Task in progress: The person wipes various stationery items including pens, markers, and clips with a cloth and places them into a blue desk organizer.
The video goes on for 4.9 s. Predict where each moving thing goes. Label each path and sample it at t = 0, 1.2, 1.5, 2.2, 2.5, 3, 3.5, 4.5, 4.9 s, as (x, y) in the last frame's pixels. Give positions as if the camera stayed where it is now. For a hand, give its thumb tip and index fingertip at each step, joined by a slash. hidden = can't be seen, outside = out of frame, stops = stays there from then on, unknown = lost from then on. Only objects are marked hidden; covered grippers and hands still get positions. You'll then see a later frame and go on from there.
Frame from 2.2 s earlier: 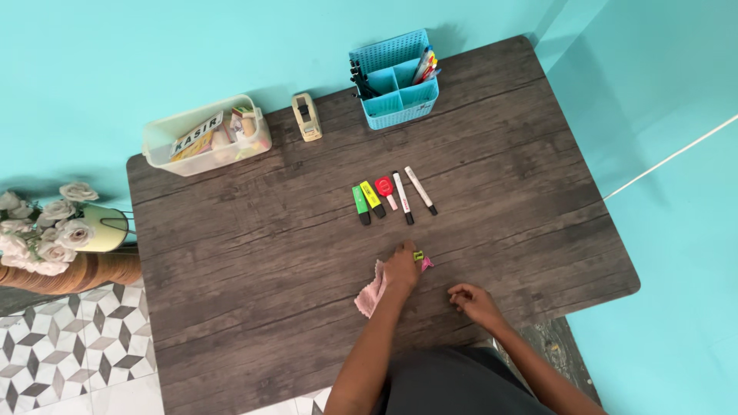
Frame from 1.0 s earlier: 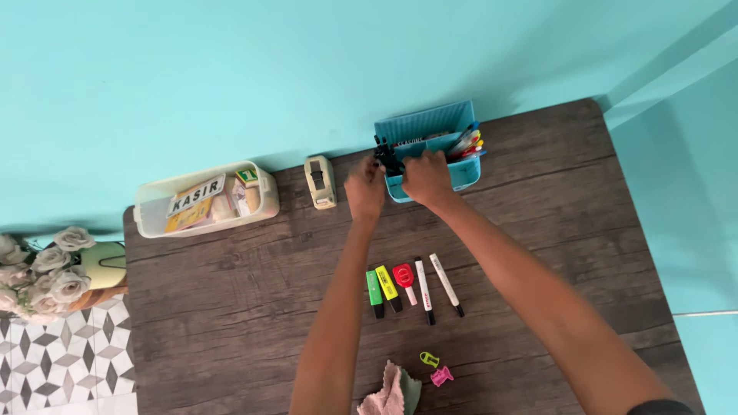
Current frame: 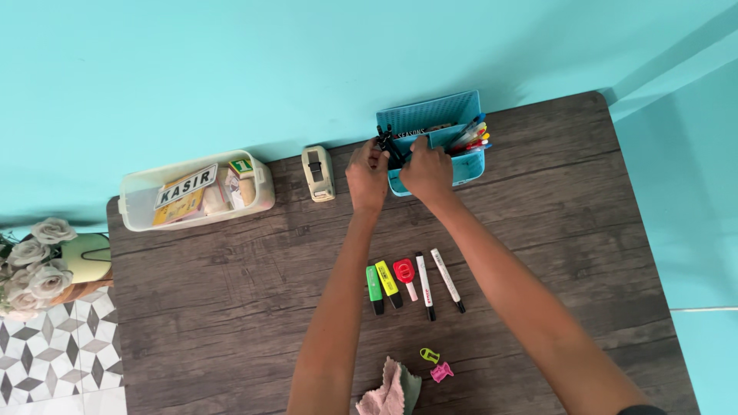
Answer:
pink plastic clip: (442, 371) (442, 371) (442, 371) (442, 371) (442, 371) (442, 371) (445, 381) outside outside
green and pink cloth: (390, 391) (390, 391) (390, 391) (390, 391) (390, 391) (400, 408) (395, 400) outside outside
small black binder clip: (374, 163) (376, 161) (376, 162) (391, 139) (391, 139) (391, 139) hidden hidden hidden
left hand: (386, 154)/(377, 138) (388, 155)/(380, 139) (388, 157)/(378, 138) (388, 224)/(376, 206) (397, 355)/(382, 337) (406, 407)/(386, 395) (391, 398)/(379, 380) outside outside
right hand: (416, 164)/(417, 150) (406, 154)/(391, 134) (413, 150)/(397, 132) (466, 240)/(463, 226) (485, 360)/(476, 343) (447, 395)/(449, 372) (446, 390)/(450, 378) outside outside

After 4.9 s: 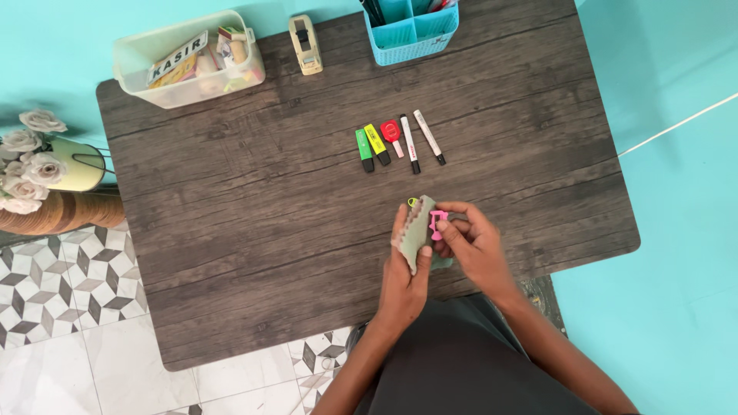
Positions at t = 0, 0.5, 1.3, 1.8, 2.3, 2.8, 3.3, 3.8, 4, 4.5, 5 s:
pink plastic clip: (438, 224) (439, 217) (431, 246) (429, 238) (414, 240) (414, 247) (413, 243) (409, 238) (415, 246) (412, 242) (407, 241)
green and pink cloth: (417, 234) (428, 247) (417, 245) (429, 247) (432, 248) (454, 251) (437, 257) (436, 257) (441, 243) (435, 260) (444, 250)
left hand: (425, 249)/(408, 212) (423, 265)/(425, 216) (422, 237)/(420, 220) (431, 238)/(405, 220) (415, 236)/(416, 227) (406, 240)/(417, 226) (403, 242)/(416, 229) (408, 242)/(420, 225) (404, 242)/(423, 228) (409, 246)/(419, 224) (421, 255)/(415, 228)
right hand: (441, 224)/(435, 208) (445, 217)/(440, 203) (431, 263)/(434, 213) (440, 242)/(427, 232) (437, 234)/(428, 234) (445, 251)/(443, 226) (448, 271)/(420, 259) (444, 269)/(418, 257) (446, 258)/(423, 241) (446, 276)/(417, 261) (453, 260)/(432, 246)

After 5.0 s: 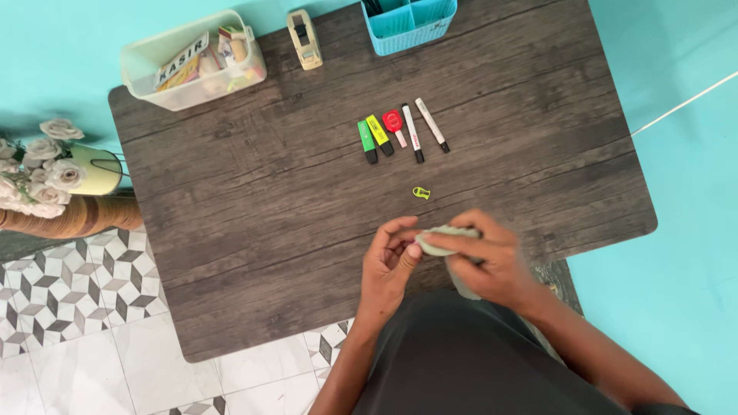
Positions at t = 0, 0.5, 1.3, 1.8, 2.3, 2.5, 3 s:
pink plastic clip: (408, 235) (405, 234) (395, 225) (419, 224) (440, 140) (432, 50) hidden
green and pink cloth: (447, 243) (436, 245) (443, 227) (447, 224) (458, 233) stops
left hand: (421, 248)/(416, 221) (400, 232)/(409, 217) (384, 217)/(392, 206) (411, 222)/(412, 215) (430, 167)/(428, 162) (428, 174)/(428, 168) (433, 200)/(428, 188)
right hand: (453, 251)/(431, 237) (443, 258)/(420, 239) (444, 230)/(429, 208) (441, 213)/(447, 191) (450, 140)/(446, 139) (440, 49)/(436, 55) outside

